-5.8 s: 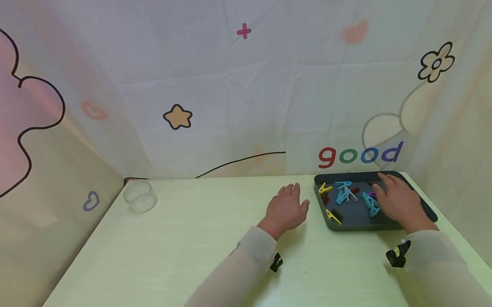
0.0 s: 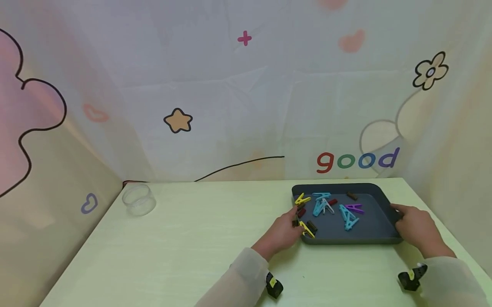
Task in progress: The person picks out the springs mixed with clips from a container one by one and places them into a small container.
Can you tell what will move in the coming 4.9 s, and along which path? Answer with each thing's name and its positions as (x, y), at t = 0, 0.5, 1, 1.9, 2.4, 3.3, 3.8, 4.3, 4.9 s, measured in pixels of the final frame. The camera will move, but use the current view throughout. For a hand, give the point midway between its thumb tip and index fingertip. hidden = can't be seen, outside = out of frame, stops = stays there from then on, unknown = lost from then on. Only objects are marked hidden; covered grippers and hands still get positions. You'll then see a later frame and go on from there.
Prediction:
dark gray tray of clips and springs: (347, 213) (343, 215) (338, 215) (330, 218) (325, 219) (319, 222) (317, 223) (314, 225) (310, 227)
left hand: (299, 211) (295, 212) (290, 214) (281, 216) (276, 217) (270, 221) (267, 222) (263, 224) (259, 225)
right hand: (390, 209) (387, 210) (382, 211) (373, 213) (367, 214) (361, 217) (359, 219) (355, 221) (352, 224)

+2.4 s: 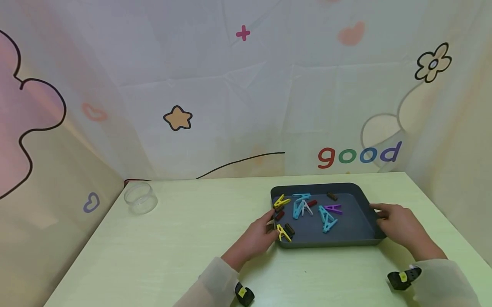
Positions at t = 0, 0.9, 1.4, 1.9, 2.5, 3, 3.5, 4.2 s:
dark gray tray of clips and springs: (327, 215) (321, 218) (319, 219) (316, 221) (312, 223) (308, 226) stops
left hand: (277, 214) (271, 217) (269, 219) (264, 220) (261, 222) (258, 224) (256, 225) (258, 209)
right hand: (369, 209) (363, 213) (361, 214) (357, 217) (353, 220) (351, 222) (349, 222) (341, 203)

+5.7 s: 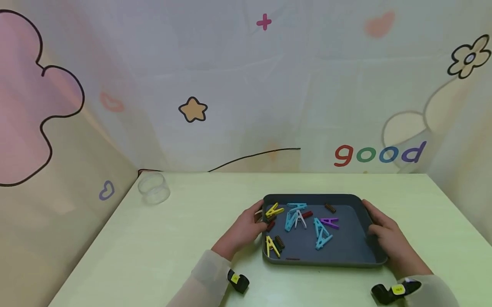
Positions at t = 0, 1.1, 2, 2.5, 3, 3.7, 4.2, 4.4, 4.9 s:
left hand: (267, 206) (248, 192) (226, 184) (216, 181) unknown

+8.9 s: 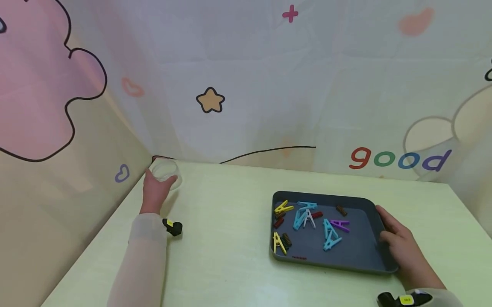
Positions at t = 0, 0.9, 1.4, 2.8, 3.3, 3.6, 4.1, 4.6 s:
small clear plastic container: (165, 175) (166, 175) (166, 175) (170, 175) (175, 174) (178, 173) (183, 173) (187, 173)
left hand: (168, 170) (172, 170) (174, 169) (177, 170) (181, 169) (183, 168) (189, 168) (193, 167)

